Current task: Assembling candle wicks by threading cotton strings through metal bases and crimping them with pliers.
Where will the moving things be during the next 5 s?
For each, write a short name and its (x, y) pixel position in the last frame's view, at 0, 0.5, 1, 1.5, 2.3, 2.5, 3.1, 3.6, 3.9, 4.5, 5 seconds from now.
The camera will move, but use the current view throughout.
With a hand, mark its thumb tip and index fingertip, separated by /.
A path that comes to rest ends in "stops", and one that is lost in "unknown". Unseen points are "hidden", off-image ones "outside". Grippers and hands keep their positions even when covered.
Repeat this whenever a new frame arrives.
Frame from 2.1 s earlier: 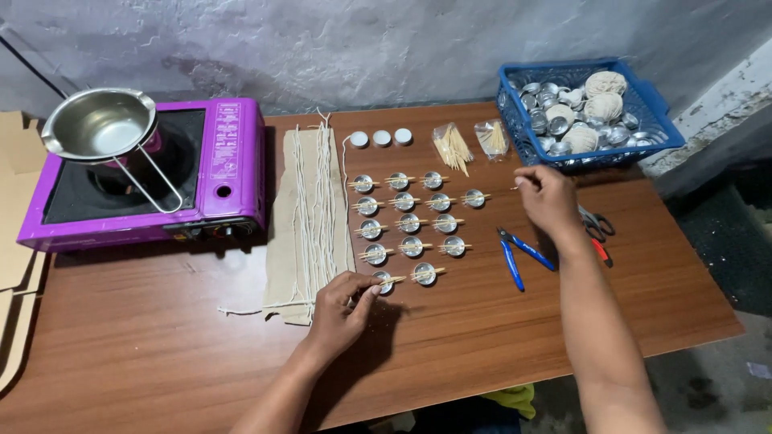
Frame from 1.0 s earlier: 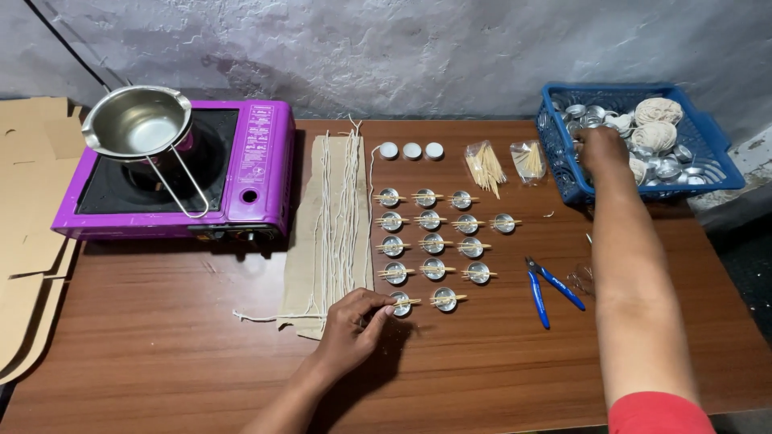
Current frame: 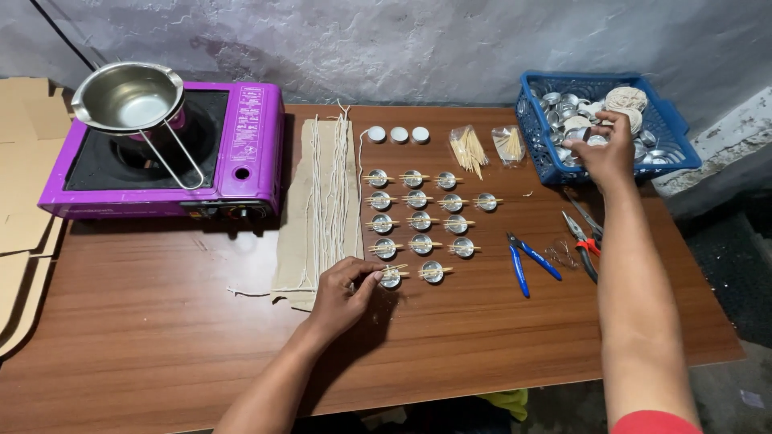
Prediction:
small aluminium tealight cup: (597, 141) (499, 211) (502, 227) (495, 228) stops
wire-tied toothpick holder with wick: (392, 269) (393, 268) (393, 267) (393, 269) (396, 270) (398, 274) (404, 282) (407, 283) (408, 277) (476, 225) (492, 224)
left hand: (380, 275)/(384, 266) (379, 273)/(384, 266) (379, 273)/(384, 266) (380, 274)/(385, 268) (383, 276)/(388, 271) (390, 284)/(395, 276) (391, 287)/(394, 274) (395, 288)/(400, 278) (390, 284)/(394, 275) (377, 269)/(380, 262) (380, 271)/(383, 264)
right hand: (567, 142)/(598, 117) (492, 223)/(500, 202) (492, 236)/(496, 213) (490, 237)/(502, 210) (489, 230)/(501, 205) (466, 242)/(467, 233) (417, 283)/(414, 279) (416, 283)/(413, 279) (424, 275)/(420, 272) (486, 231)/(483, 225) (507, 224)/(505, 218)

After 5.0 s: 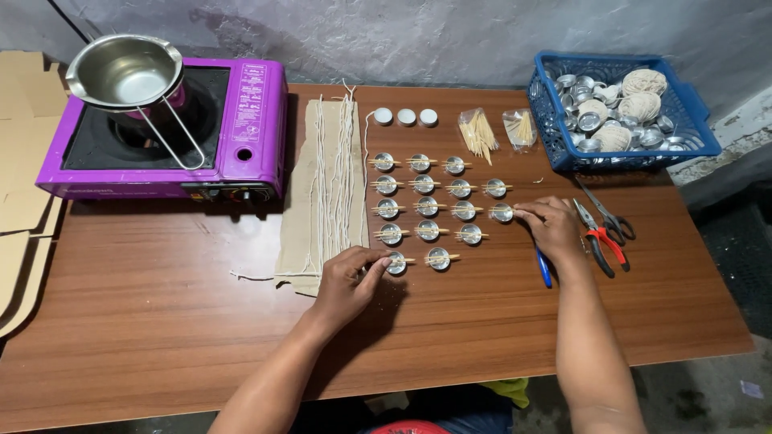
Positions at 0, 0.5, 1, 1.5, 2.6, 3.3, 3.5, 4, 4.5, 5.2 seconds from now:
black-handled scissors: (608, 217) (608, 217) (608, 217) (608, 217) (609, 216) (624, 212) (639, 199) (466, 289) (399, 339) (387, 332)
waxed cotton string: (279, 275) (279, 275) (279, 275) (279, 275) (279, 275) (203, 324) (195, 343) (221, 381) (252, 386) (252, 363)
left hand: (388, 259)/(391, 252) (388, 257)/(391, 253) (387, 258)/(391, 253) (340, 238)/(341, 235) (329, 272)/(337, 270) (338, 270)/(342, 263) (337, 269)/(345, 262) (351, 282)/(348, 279) (354, 300)/(347, 300) (361, 304)/(357, 303)
right hand: (517, 212)/(516, 206) (518, 214)/(516, 207) (518, 215)/(515, 206) (527, 216)/(525, 208) (633, 231)/(628, 221) (630, 234)/(637, 215) (637, 221)/(650, 205) (459, 317)/(459, 288) (396, 360)/(396, 349) (379, 348)/(381, 340)

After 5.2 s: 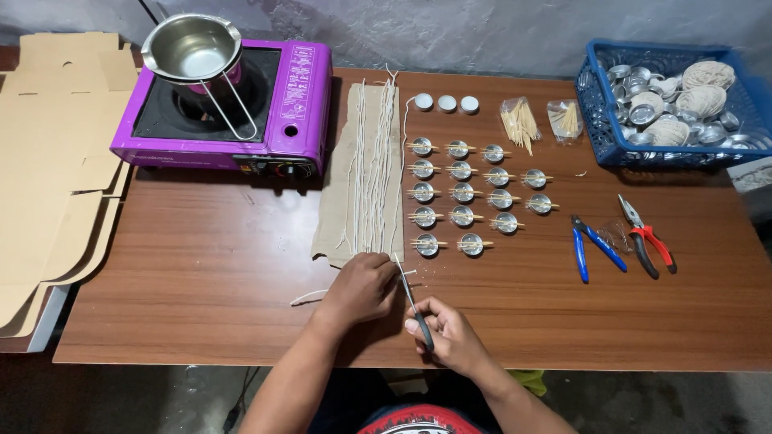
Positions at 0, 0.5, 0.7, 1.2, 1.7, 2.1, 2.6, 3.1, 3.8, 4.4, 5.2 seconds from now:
black-handled scissors: (416, 311) (417, 313) (418, 313) (420, 310) (423, 315) (430, 314) (553, 257) (685, 213) (658, 199) (661, 210) (661, 210)
waxed cotton string: (314, 293) (315, 293) (316, 293) (318, 293) (321, 292) (316, 290) (301, 241) (299, 245) (297, 243) (291, 240) (290, 240)
left hand: (393, 282)/(389, 282) (392, 282)/(391, 281) (393, 282)/(392, 282) (399, 283)/(400, 283) (398, 287)/(404, 285) (402, 281)/(399, 284) (370, 244)/(377, 240) (377, 217)/(380, 206) (374, 221)/(373, 218) (368, 217)/(369, 209) (366, 213)/(366, 206)
right hand: (408, 325)/(410, 319) (409, 325)/(411, 322) (410, 326)/(412, 324) (412, 323)/(416, 324) (413, 327)/(418, 328) (419, 329)/(423, 324) (546, 278)/(545, 250) (696, 234)/(693, 212) (667, 225)/(666, 214) (525, 152)/(530, 152) (552, 153)/(553, 159)

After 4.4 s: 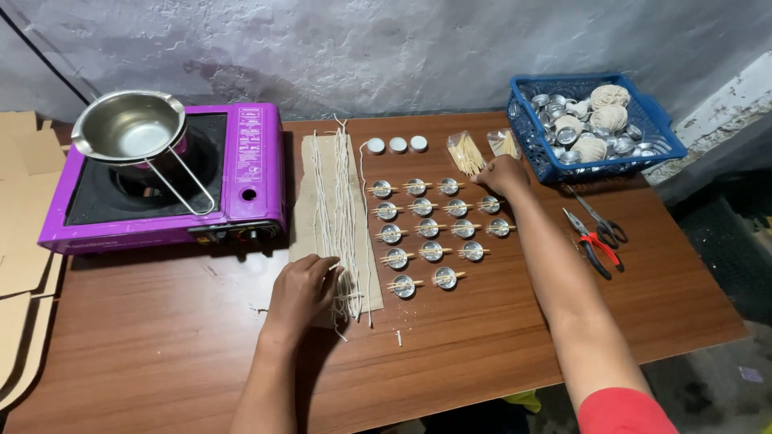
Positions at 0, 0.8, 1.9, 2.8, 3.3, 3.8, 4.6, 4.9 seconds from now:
waxed cotton string: (261, 310) (260, 311) (298, 305) stops
pair of wooden toothpicks: hidden (489, 174) (408, 305) (406, 300) (403, 295) (402, 295) (402, 293) (408, 296)
left hand: (338, 270)/(338, 262) (335, 266)/(334, 260) (404, 293)/(398, 285) (402, 293)/(395, 275) (394, 288)/(383, 273) (395, 287)/(386, 274) (400, 289)/(386, 268) (407, 298)/(402, 296)
right hand: (474, 181)/(478, 180) (498, 180)/(500, 184) (416, 312)/(413, 307) (411, 310)/(407, 303) (409, 299)/(405, 294) (412, 297)/(407, 290) (413, 298)/(407, 292) (414, 297)/(413, 296)

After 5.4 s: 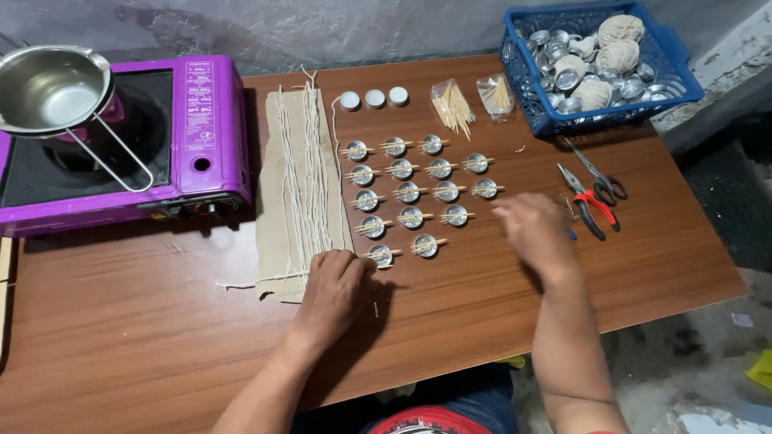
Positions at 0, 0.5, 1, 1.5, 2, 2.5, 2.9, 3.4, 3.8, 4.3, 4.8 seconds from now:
pair of wooden toothpicks: (380, 268) (378, 267) (376, 266) (374, 264) (367, 251) (368, 254) (371, 257) (369, 255) (355, 246) (356, 246) (370, 251)
coil of thin wire: (561, 208) (561, 208) (565, 209) (504, 211) (367, 273) (373, 270) (379, 271) (383, 277) (364, 271) (365, 271) (367, 286)
left hand: (373, 274)/(370, 268) (367, 273)/(369, 267) (366, 274)/(369, 265) (371, 271)/(373, 268) (363, 258)/(365, 253) (370, 263)/(372, 257) (369, 262)/(369, 256) (371, 263)/(371, 257) (352, 249)/(351, 242) (353, 252)/(353, 246) (377, 258)/(376, 253)
right hand: (501, 210)/(493, 206) (587, 232)/(576, 215) (578, 213)/(579, 207) (518, 205)/(516, 199) (394, 256)/(387, 250) (391, 255)/(386, 245) (395, 248)/(389, 236) (399, 249)/(394, 238) (388, 273)/(388, 256) (386, 278)/(389, 275) (384, 291)/(389, 285)

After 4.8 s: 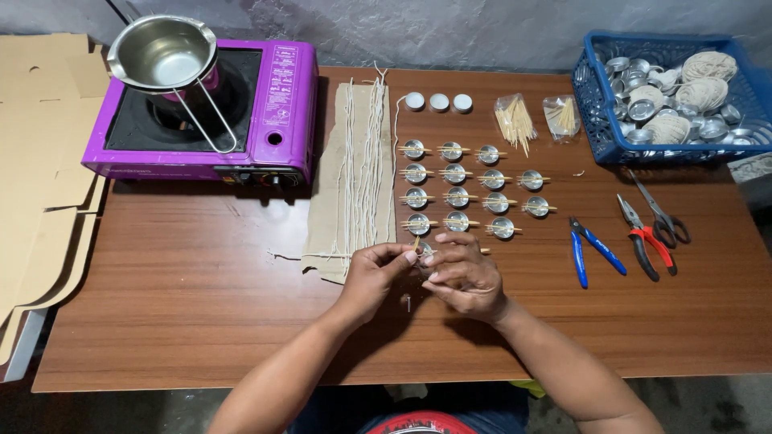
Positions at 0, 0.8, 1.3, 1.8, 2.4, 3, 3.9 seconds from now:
pair of wooden toothpicks: (416, 246) (434, 270) (433, 266) (426, 257) (427, 261) (410, 249) (399, 234)
coil of thin wire: (421, 272) (430, 292) (430, 291) (432, 290) (424, 286) (413, 283) (412, 264)
left hand: (422, 254)/(421, 249) (424, 270)/(427, 268) (424, 269)/(428, 262) (420, 264)/(419, 258) (429, 272)/(429, 273) (410, 254)/(410, 250) (395, 240)/(395, 232)
right hand: (426, 285)/(432, 280) (427, 285)/(445, 259) (428, 279)/(448, 264) (437, 263)/(448, 248) (442, 263)/(448, 258) (454, 267)/(456, 262) (458, 259)/(459, 249)

